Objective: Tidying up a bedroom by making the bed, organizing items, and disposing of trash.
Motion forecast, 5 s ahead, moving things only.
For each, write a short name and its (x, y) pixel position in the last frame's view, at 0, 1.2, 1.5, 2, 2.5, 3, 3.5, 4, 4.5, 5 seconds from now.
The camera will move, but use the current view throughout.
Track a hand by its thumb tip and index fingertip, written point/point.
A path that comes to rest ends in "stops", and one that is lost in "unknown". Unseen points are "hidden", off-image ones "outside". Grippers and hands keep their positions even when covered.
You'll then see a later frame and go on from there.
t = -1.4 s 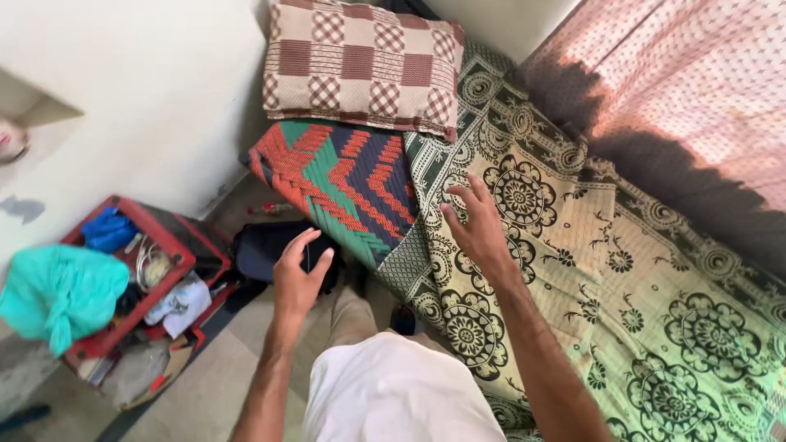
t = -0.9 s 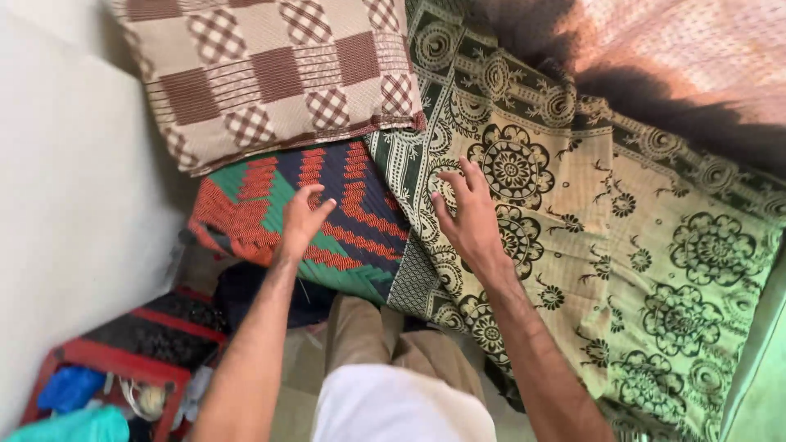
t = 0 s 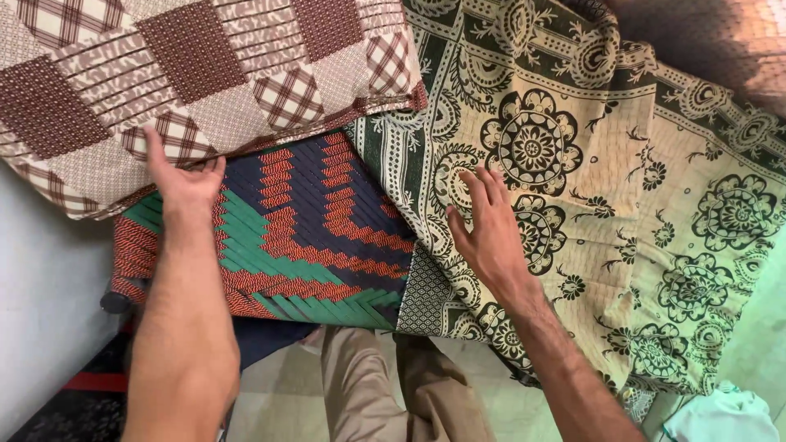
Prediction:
brown and cream patchwork pillow: (196, 59) (227, 102) (197, 184) (468, 437) outside outside outside outside outside outside
left hand: (143, 127)/(178, 143) (238, 214)/(228, 220) (255, 271)/(241, 287) outside/(357, 441) outside outside outside outside outside outside
right hand: (451, 211)/(464, 177) (396, 135)/(386, 155) (389, 163)/(353, 172) (595, 362)/(557, 378) outside outside outside outside outside outside

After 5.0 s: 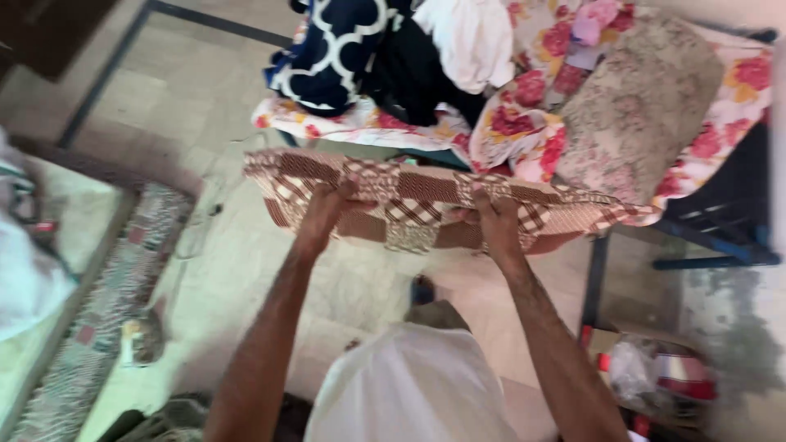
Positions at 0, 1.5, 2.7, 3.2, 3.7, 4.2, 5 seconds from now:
brown and cream patchwork pillow: (427, 201) (424, 85) (419, 61) (419, 61) hidden hidden hidden
left hand: (354, 174)/(359, 192) (387, 42)/(376, 45) (301, 166)/(258, 161) (290, 429)/outside outside outside outside
right hand: (477, 187)/(461, 204) (462, 58)/(456, 68) (331, 88)/(321, 68) (263, 319)/(248, 313) outside outside outside

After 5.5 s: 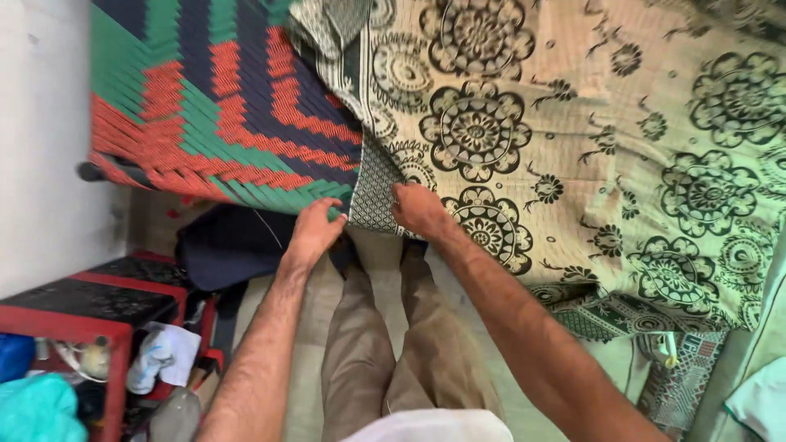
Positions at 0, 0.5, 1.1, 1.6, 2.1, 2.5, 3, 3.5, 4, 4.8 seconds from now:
green and beige patterned bedspread: (571, 141) (555, 147) (552, 137) (503, 146) (444, 134) (474, 118) (474, 118) (474, 118) (474, 118) (470, 39)
left hand: (345, 216)/(338, 201) (343, 211)/(337, 203) (347, 223)/(328, 194) (148, 203)/(139, 209) (63, 250)/(18, 265) (170, 214)/(142, 204) (173, 164)/(149, 145) (216, 72)/(199, 53) (226, 35)/(214, 14) (228, 22)/(223, 8)
right hand: (397, 205)/(400, 197) (375, 193)/(353, 180) (340, 207)/(345, 202) (179, 190)/(167, 156) (253, 187)/(259, 164) (242, 161)/(245, 143) (269, 98)/(272, 81) (319, 13)/(321, 6) outside outside

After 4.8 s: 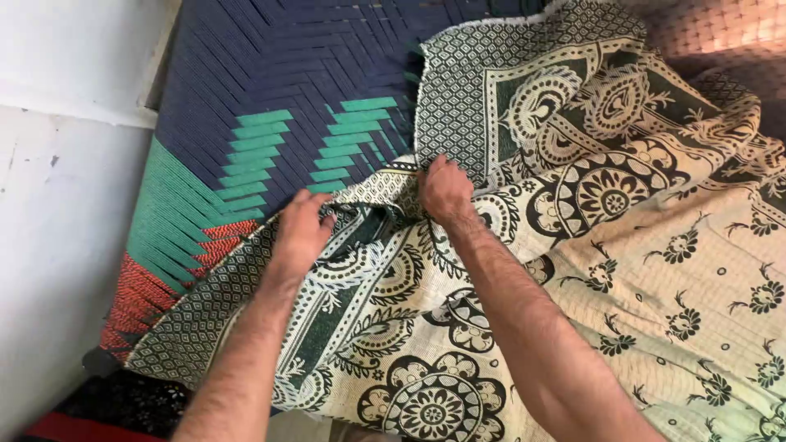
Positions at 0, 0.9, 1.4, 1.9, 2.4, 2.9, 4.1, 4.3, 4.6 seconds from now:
green and beige patterned bedspread: (639, 307) (636, 298) (608, 329) (647, 336) (657, 335) (657, 335) (657, 335) (657, 335) outside
left hand: (333, 219)/(329, 196) (193, 111)/(175, 105) (226, 120)/(212, 124) (240, 158)/(209, 132) (234, 245)/(192, 200) (292, 435)/(246, 384) (178, 417)/(132, 394) (180, 403)/(155, 382) (181, 399)/(151, 385)
right hand: (413, 172)/(443, 162) outside outside/(419, 0) (387, 21)/outside (404, 160)/(457, 107) (465, 418)/(527, 322) (335, 441)/(359, 384) (330, 437)/(356, 379) (327, 433)/(352, 379)

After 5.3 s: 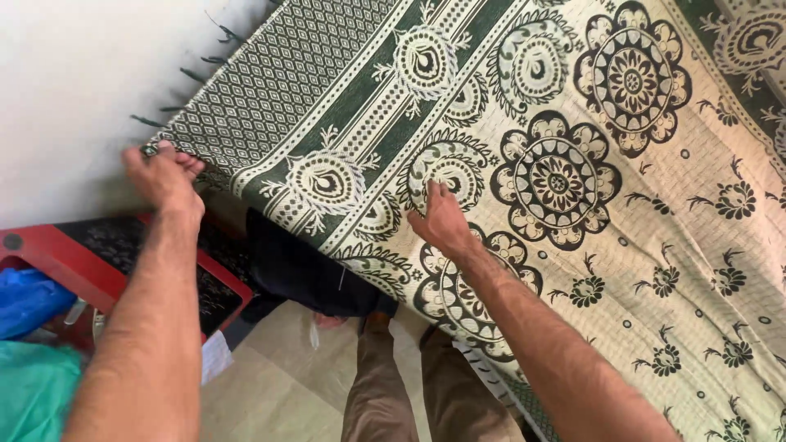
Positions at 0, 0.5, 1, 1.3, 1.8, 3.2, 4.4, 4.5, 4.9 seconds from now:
green and beige patterned bedspread: (663, 276) (687, 285) stops
left hand: (163, 143)/(155, 144) (290, 171)/(278, 159) (470, 215)/(459, 174) (669, 352)/(657, 278) outside outside outside outside outside
right hand: (411, 214)/(436, 182) (426, 221)/(453, 188) (609, 267)/(647, 227) outside outside outside outside outside outside

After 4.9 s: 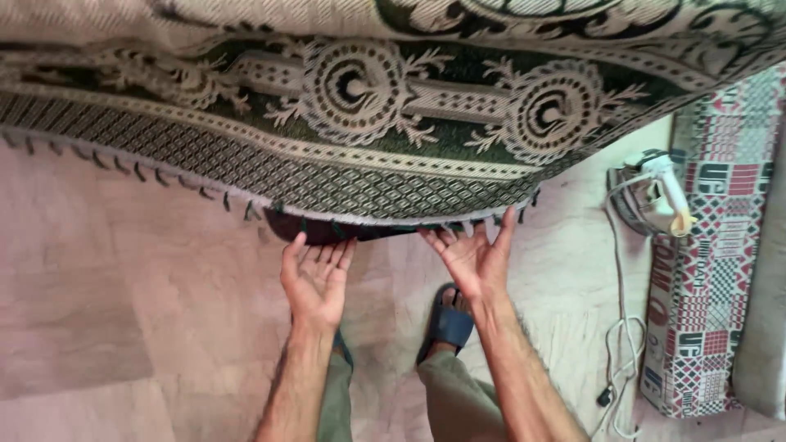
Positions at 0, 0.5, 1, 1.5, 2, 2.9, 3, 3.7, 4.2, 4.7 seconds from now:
dark maroon bag: (362, 228) (356, 153) hidden hidden hidden hidden hidden hidden hidden hidden
left hand: (299, 238)/(328, 225) (265, 157)/(298, 141) (240, 61)/(273, 49) (288, 179)/(299, 172) outside/(527, 331) unknown
right hand: (512, 212)/(468, 198) (489, 123)/(451, 118) (481, 44)/(452, 34) (535, 184)/(505, 180) outside unknown

